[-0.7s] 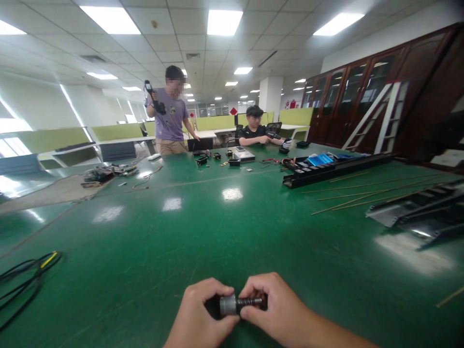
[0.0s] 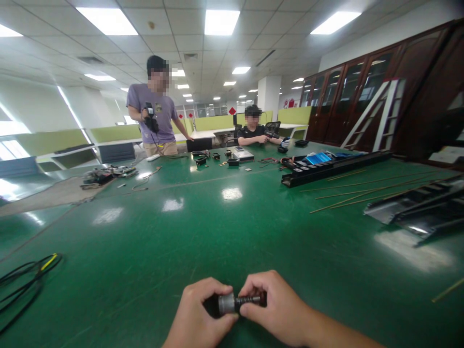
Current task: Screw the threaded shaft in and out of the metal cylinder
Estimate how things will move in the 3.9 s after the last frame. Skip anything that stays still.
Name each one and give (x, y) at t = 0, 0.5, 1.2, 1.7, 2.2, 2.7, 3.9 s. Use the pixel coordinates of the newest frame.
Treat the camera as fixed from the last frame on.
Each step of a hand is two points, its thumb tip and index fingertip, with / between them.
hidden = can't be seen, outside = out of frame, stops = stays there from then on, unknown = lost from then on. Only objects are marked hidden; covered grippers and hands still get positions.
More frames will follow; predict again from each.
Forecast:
metal cylinder with threaded shaft: (231, 304) (231, 303) (230, 303) (230, 301) (230, 298) (228, 297) (226, 294)
left hand: (231, 313)/(232, 298) (231, 312)/(233, 298) (229, 314)/(231, 297) (228, 314)/(230, 294) (231, 310)/(229, 288) (229, 306)/(224, 286) (228, 301)/(224, 285)

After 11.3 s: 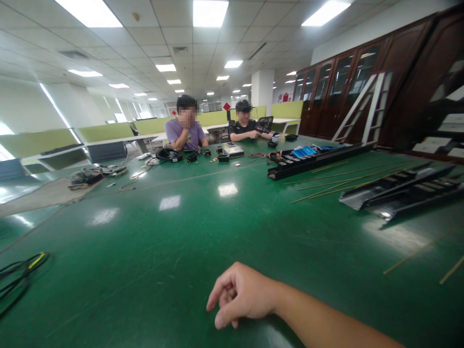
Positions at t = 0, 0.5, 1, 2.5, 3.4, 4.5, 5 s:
metal cylinder with threaded shaft: hidden hidden (165, 298) (209, 284) stops
right hand: (217, 344)/(208, 314) (217, 343)/(208, 314) (221, 302)/(208, 289) (219, 291)/(215, 286) (219, 289)/(217, 285) stops

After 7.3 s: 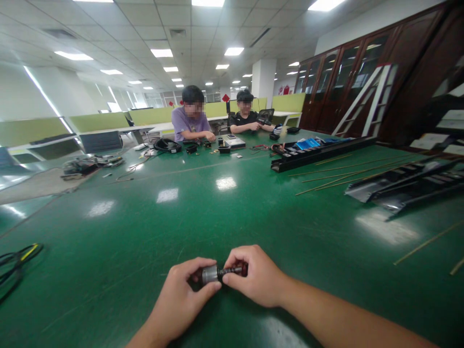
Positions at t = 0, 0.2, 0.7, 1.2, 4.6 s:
left hand: (218, 283)/(217, 267) (219, 282)/(217, 267) (219, 283)/(217, 267) (217, 281)/(215, 265) (225, 340)/(251, 331)
right hand: (226, 279)/(228, 278) (226, 278)/(227, 277) (226, 279)/(227, 278) (226, 276)/(228, 276) outside/(221, 341)

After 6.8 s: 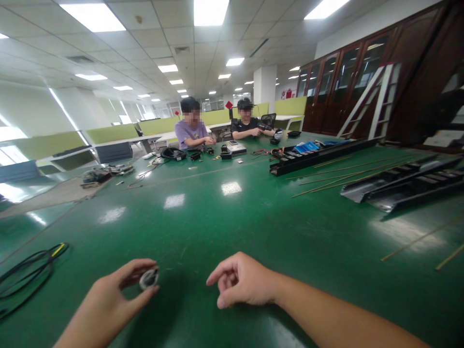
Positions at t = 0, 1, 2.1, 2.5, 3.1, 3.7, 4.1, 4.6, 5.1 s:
right hand: (219, 314)/(208, 286) (226, 274)/(219, 270) (224, 274)/(219, 272) stops

